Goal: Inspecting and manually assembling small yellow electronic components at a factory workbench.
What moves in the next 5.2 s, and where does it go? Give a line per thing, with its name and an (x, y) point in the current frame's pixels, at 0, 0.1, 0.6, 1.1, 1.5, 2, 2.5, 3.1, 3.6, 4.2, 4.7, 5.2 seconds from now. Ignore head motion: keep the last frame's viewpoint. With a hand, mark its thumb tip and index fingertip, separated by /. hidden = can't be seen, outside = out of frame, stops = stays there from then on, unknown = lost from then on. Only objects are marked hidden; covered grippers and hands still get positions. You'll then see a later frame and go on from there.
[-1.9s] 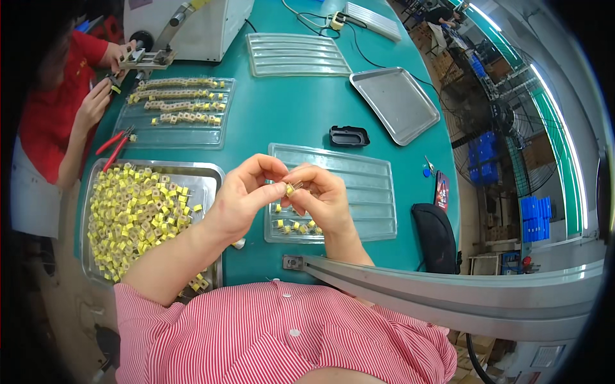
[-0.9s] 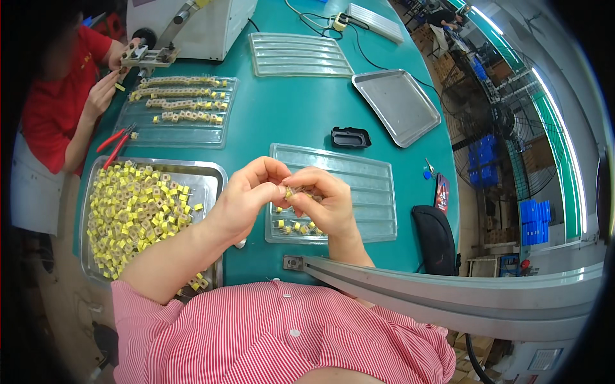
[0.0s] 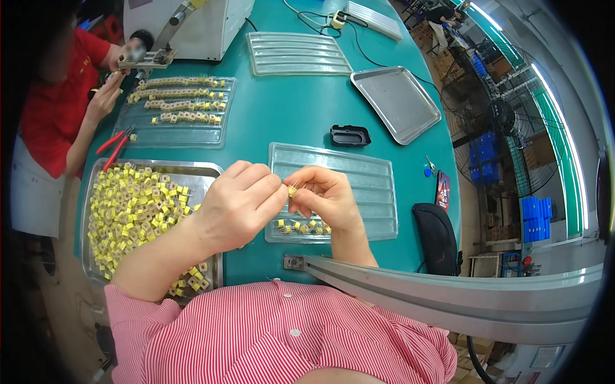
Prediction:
small yellow component with wire leads: (291, 191) (289, 191) (290, 189) (286, 191) (283, 193) (280, 195) (280, 205) (283, 188) (279, 195) (280, 201) stops
left hand: (271, 202)/(280, 189) (267, 206)/(276, 192) (276, 199)/(266, 198) (271, 190)/(264, 190) (262, 198)/(261, 197) (268, 201)/(267, 189) (268, 208)/(264, 200) (271, 191)/(270, 185) (268, 195)/(264, 194) (273, 202)/(268, 202) stops
right hand: (296, 191)/(289, 182) (294, 193)/(287, 184) (290, 186)/(287, 179) (285, 183)/(288, 173) (282, 192)/(284, 181) (283, 197)/(282, 176) (282, 209)/(276, 186) (288, 186)/(290, 181) (282, 196)/(284, 190) (283, 198)/(285, 189) unknown

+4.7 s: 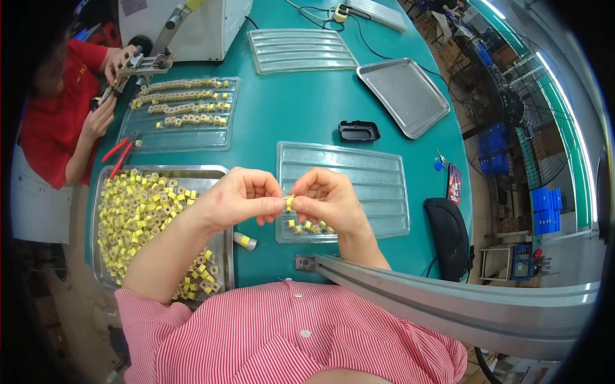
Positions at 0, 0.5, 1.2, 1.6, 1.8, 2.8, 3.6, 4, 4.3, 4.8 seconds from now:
small yellow component with wire leads: (288, 204) (287, 206) (287, 191) (292, 188) (301, 185) (302, 187) (300, 192) (296, 187) (292, 187) (291, 196)
left hand: (282, 203)/(278, 206) (282, 208)/(277, 208) (279, 196)/(280, 180) (286, 193)/(288, 178) (292, 198)/(295, 176) (291, 183)/(297, 178) (290, 194)/(295, 185) (293, 201)/(289, 177) (291, 194)/(281, 180) (283, 196)/(285, 187)

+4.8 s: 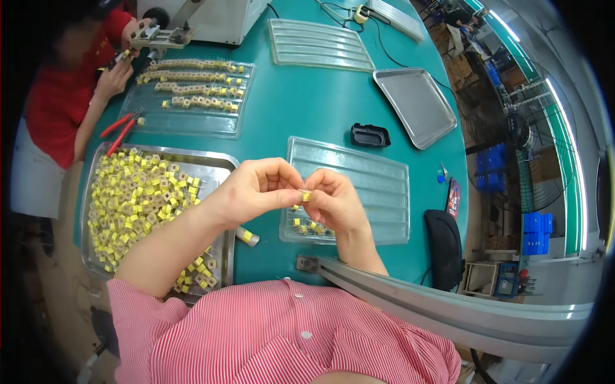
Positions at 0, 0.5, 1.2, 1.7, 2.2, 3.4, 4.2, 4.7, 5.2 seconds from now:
small yellow component with wire leads: (306, 196) (291, 183) (280, 183) hidden hidden (149, 116) stops
small yellow component with wire leads: hidden hidden hidden (326, 187) (316, 175) (319, 171) (326, 179) (321, 182) (314, 185)
left hand: (298, 195)/(300, 186) (297, 195)/(298, 186) (299, 197)/(299, 186) (229, 140)/(227, 134) (182, 117)/(176, 102) (200, 104)/(193, 97) (158, 106)/(152, 104) (284, 189)/(295, 179) (302, 207)/(314, 170)
right hand: (307, 193)/(306, 190) (304, 192)/(306, 191) (302, 194)/(304, 190) (330, 162)/(313, 169) (339, 148)/(313, 153) (328, 161)/(314, 156) (331, 161)/(318, 166) (299, 188)/(293, 186) (315, 182)/(305, 177)

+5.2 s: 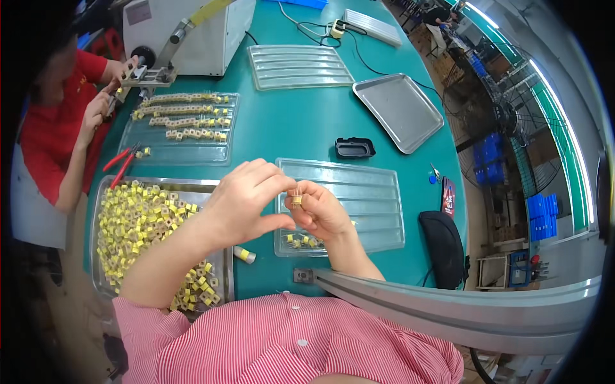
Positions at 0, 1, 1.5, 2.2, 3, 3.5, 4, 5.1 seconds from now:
small yellow component with wire leads: (297, 201) (306, 202) (309, 207) (301, 199) (296, 204) (295, 204) (299, 198) (301, 193)
left hand: (287, 221)/(292, 187) (295, 205)/(301, 189) (302, 209)/(308, 194) (296, 211)/(294, 193) (290, 210)/(288, 199) (292, 211)/(288, 201) (289, 215)/(284, 194) (285, 200)/(286, 194)
right hand: (299, 197)/(290, 194) (307, 201)/(306, 194) (306, 212)/(309, 200) (301, 199)/(301, 192) (298, 205)/(296, 197) (297, 209)/(298, 199) (301, 198)/(297, 190) (307, 193)/(302, 186)

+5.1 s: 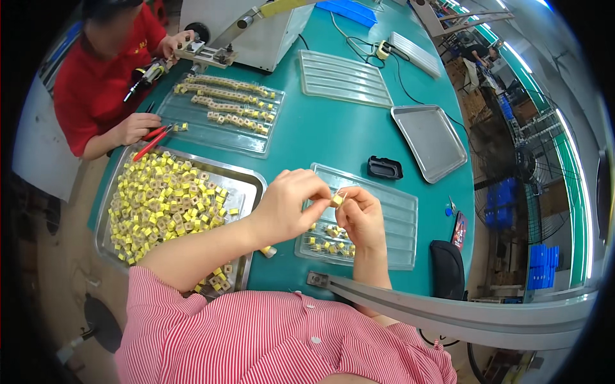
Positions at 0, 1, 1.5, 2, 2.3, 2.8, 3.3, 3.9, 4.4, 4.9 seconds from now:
small yellow component with wire leads: (337, 200) (339, 205) (338, 216) (339, 221) (333, 227) (333, 215) (329, 223) (333, 218) (329, 221) (332, 213)
left hand: (323, 203)/(325, 197) (328, 212)/(332, 201) (329, 221)/(330, 212) (330, 226)/(331, 211) (329, 220)/(327, 213) (326, 221)/(327, 210) (323, 220)/(323, 208) (325, 218)/(325, 205) (324, 217)/(325, 206) (328, 224)/(331, 206)
right hand: (341, 201)/(337, 193) (340, 205)/(331, 200) (341, 219)/(334, 214) (340, 226)/(334, 216) (334, 230)/(329, 221) (334, 225)/(328, 214) (330, 228)/(325, 217) (334, 223)/(327, 213) (331, 226)/(324, 215) (334, 216)/(326, 209)

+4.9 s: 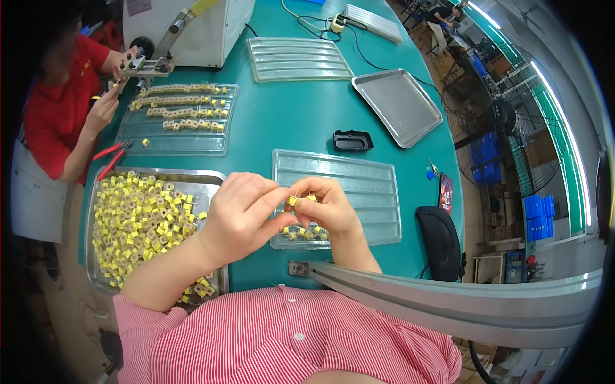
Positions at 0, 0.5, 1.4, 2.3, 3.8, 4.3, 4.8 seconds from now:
small yellow component with wire leads: (292, 201) (290, 203) (286, 208) hidden (285, 192) (284, 192) (275, 189)
small yellow component with wire leads: (310, 199) (307, 202) (305, 203) (294, 193) hidden (309, 208) (301, 197)
left hand: (289, 213)/(285, 194) (282, 209)/(278, 198) (282, 212)/(280, 198) (264, 192)/(262, 191) (278, 201)/(284, 174) (278, 200)/(280, 179) (272, 196)/(269, 180)
right hand: (296, 203)/(288, 197) (291, 211)/(284, 204) (290, 213)/(285, 205) (279, 192)/(277, 183) (293, 188)/(285, 181) (292, 188)/(286, 179) (283, 193)/(280, 186)

